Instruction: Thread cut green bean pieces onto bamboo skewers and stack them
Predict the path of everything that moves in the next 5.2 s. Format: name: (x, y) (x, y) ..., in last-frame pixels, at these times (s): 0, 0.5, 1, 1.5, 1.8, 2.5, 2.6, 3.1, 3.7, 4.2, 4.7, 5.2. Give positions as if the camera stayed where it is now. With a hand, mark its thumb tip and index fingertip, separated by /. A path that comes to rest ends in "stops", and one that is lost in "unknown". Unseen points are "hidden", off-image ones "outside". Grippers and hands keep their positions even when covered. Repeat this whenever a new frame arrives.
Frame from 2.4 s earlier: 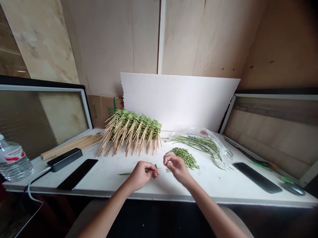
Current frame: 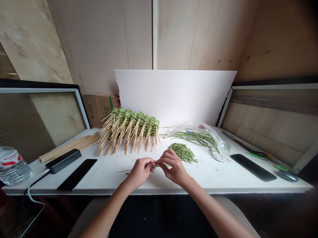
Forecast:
cut green bean piece: hidden hidden (167, 161) (166, 161) (157, 161) (156, 162) (156, 163) hidden hidden hidden hidden hidden
cut green bean piece: hidden hidden hidden hidden hidden hidden hidden hidden (167, 165) (168, 158) (160, 165) (161, 164)
left hand: (155, 162)/(156, 170) (157, 166)/(158, 171) (156, 159)/(160, 162) (158, 166)/(160, 166) (159, 166)/(156, 162) (154, 162)/(157, 162) (155, 162)/(158, 164) (154, 160)/(154, 169) (153, 157)/(156, 165) (156, 162)/(159, 164) (161, 169)/(161, 167) (160, 167)/(161, 167)
right hand: (158, 164)/(154, 164) (160, 160)/(161, 162) (166, 157)/(166, 159) (165, 160)/(164, 163) (158, 163)/(156, 161) (158, 162)/(158, 163) (159, 161)/(158, 163) (163, 158)/(163, 161) (167, 164)/(167, 165) (167, 157)/(168, 159) (161, 166)/(160, 165) (161, 167)/(161, 164)

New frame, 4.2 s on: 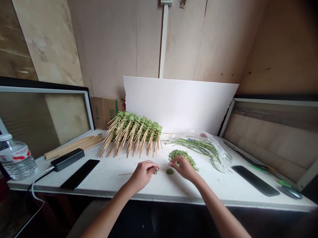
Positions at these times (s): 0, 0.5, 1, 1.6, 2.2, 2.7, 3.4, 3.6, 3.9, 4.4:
cut green bean piece: (170, 164) (162, 170) (163, 169) (164, 176) hidden hidden hidden hidden hidden hidden
cut green bean piece: hidden hidden hidden hidden (168, 169) (168, 168) (160, 167) (159, 169) (159, 171) (159, 171)
left hand: (158, 167)/(161, 170) (163, 175)/(163, 172) (162, 172)/(162, 173) (161, 178)/(165, 182) (161, 171)/(161, 174) (159, 175)/(160, 172) (158, 169)/(159, 169) (159, 170)/(161, 171) (158, 173)/(160, 179) (155, 177)/(161, 182)
right hand: (169, 163)/(170, 165) (163, 171)/(162, 170) (163, 172)/(163, 169) (163, 177)/(164, 177) (167, 167)/(167, 167) (167, 165)/(167, 168) (162, 165)/(162, 167) (160, 171)/(160, 169) (161, 169)/(159, 174) (161, 173)/(161, 175)

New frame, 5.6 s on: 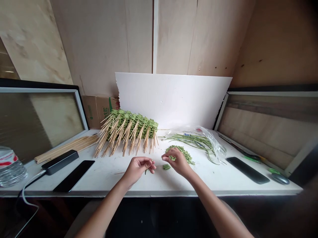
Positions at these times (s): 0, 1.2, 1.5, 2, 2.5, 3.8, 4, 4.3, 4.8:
cut green bean piece: (163, 158) (154, 164) (154, 162) (155, 165) (156, 168) hidden hidden hidden hidden
cut green bean piece: hidden hidden hidden hidden hidden (166, 164) (165, 162) (162, 160) (157, 162)
left hand: (154, 160)/(155, 164) (155, 169)/(155, 161) (152, 163)/(153, 163) (156, 166)/(157, 169) (158, 166)/(158, 171) (158, 163)/(158, 168) (158, 164)/(157, 170) (157, 163)/(158, 167) (157, 163)/(156, 163)
right hand: (162, 158)/(162, 158) (155, 164)/(154, 168) (157, 164)/(156, 163) (157, 163)/(154, 166) (157, 165)/(158, 168) (165, 164)/(165, 165) (165, 162)/(165, 163) (161, 164)/(160, 161) (159, 162)/(158, 162)

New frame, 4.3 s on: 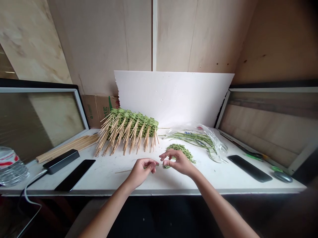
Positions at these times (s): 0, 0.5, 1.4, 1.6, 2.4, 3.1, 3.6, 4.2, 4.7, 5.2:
bamboo skewer with green bean pieces: (138, 169) (138, 168) (138, 169) (138, 168) (138, 168) (141, 166) (150, 151) (153, 151) stops
cut green bean piece: hidden hidden hidden (166, 161) (156, 162) hidden hidden hidden hidden hidden
left hand: (157, 162)/(159, 166) (157, 162)/(156, 162) (154, 157)/(154, 161) (156, 159)/(155, 163) (155, 161)/(156, 159) (134, 166)/(134, 170) (142, 156)/(143, 158) (146, 157)/(144, 159) stops
right hand: (162, 163)/(160, 159) (160, 161)/(159, 161) (164, 154)/(163, 155) (166, 159)/(164, 160) (158, 163)/(156, 161) (167, 149)/(165, 147) (176, 143)/(174, 142) stops

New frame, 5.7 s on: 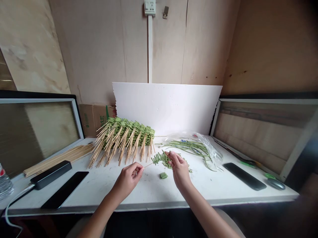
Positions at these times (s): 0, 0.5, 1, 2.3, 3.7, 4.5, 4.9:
right hand: (171, 152)/(168, 152) (171, 152)/(168, 151) (171, 151)/(169, 151) (170, 152)/(168, 153) (167, 155)/(165, 155) (163, 158)/(162, 160) (162, 159)/(161, 161)

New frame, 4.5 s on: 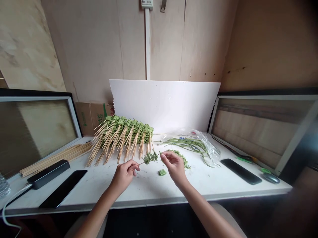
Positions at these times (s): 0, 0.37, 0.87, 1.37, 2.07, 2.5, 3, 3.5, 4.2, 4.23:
cut green bean piece: hidden hidden hidden hidden hidden hidden hidden (162, 171) (165, 156) (165, 155)
right hand: (162, 156)/(161, 157) (160, 156)/(159, 158) (160, 157)/(159, 160) (159, 158)/(159, 160) (158, 158)/(158, 160) (159, 158)/(157, 159) (162, 156)/(159, 157) (162, 171)/(162, 171) unknown

